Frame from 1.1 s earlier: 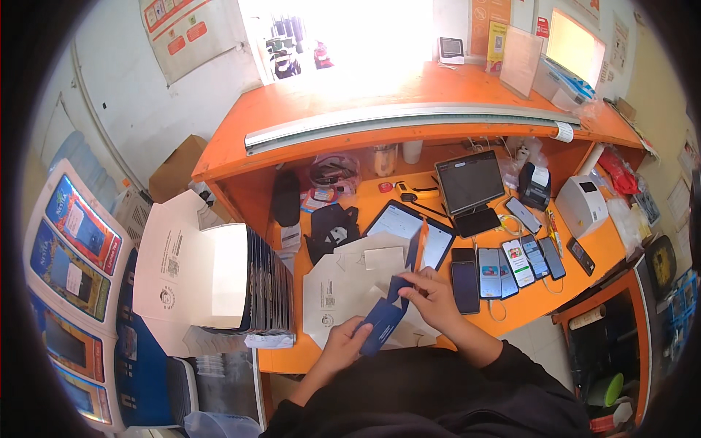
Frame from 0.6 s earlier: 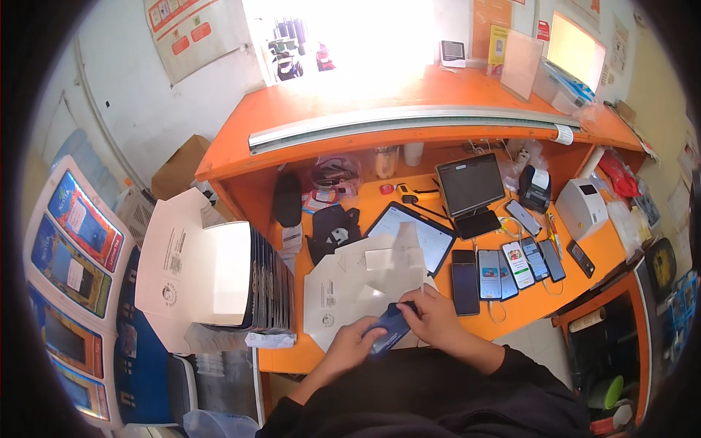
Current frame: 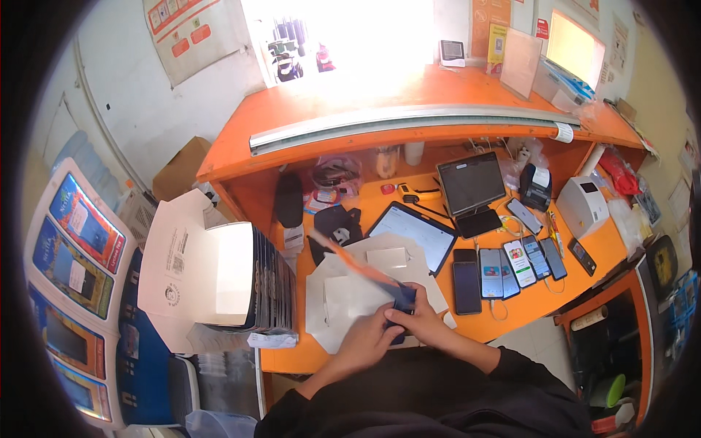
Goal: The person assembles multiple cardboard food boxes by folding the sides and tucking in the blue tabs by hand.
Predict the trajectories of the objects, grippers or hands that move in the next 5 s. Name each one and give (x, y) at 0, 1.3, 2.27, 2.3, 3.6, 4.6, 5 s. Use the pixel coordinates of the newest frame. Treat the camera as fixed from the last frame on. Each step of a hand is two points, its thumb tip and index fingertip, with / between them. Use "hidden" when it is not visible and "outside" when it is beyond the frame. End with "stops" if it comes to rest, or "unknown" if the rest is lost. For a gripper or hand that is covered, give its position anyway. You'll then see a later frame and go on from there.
blue and orange cardboard food box with white interior: (381, 287) (381, 331) (281, 248) (269, 248) (206, 269) stops
blue and orange cardboard food box with white interior: (359, 297) (359, 297) (359, 297) (359, 297) (359, 297) (372, 292) (376, 292)
left hand: (395, 329)/(391, 317) (349, 333)/(342, 325) (338, 339)/(235, 301) (334, 331)/(225, 306) (252, 330)/(243, 325) (361, 338)/(351, 322) (383, 334)/(384, 321)
right hand: (386, 312)/(402, 287) (422, 349)/(420, 307) (348, 300)/(346, 209) (326, 306)/(316, 213) (209, 344)/(226, 332) (389, 343)/(383, 327) (395, 346)/(386, 332)

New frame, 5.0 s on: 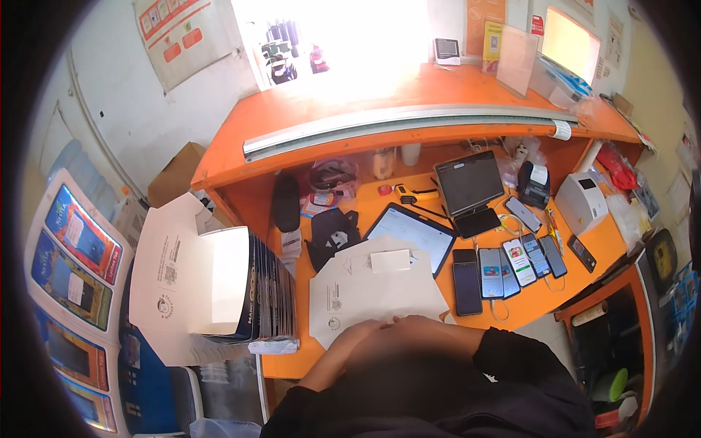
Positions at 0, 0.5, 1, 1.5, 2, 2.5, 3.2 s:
blue and orange cardboard food box with white interior: (376, 296) (372, 291) (384, 289) (393, 286) (351, 280) (357, 265) (383, 303)
left hand: (384, 337)/(385, 324) (373, 317)/(373, 316) (365, 308)/(369, 308) (364, 318)/(363, 316) (341, 289)/(354, 276) (369, 299)/(380, 292) (394, 350)/(393, 348)
right hand: (397, 348)/(387, 334) (393, 320)/(394, 312) (398, 302)/(407, 297) (435, 249)/(456, 224) (392, 353)/(380, 321) (391, 314)/(381, 287) (403, 338)/(398, 333)

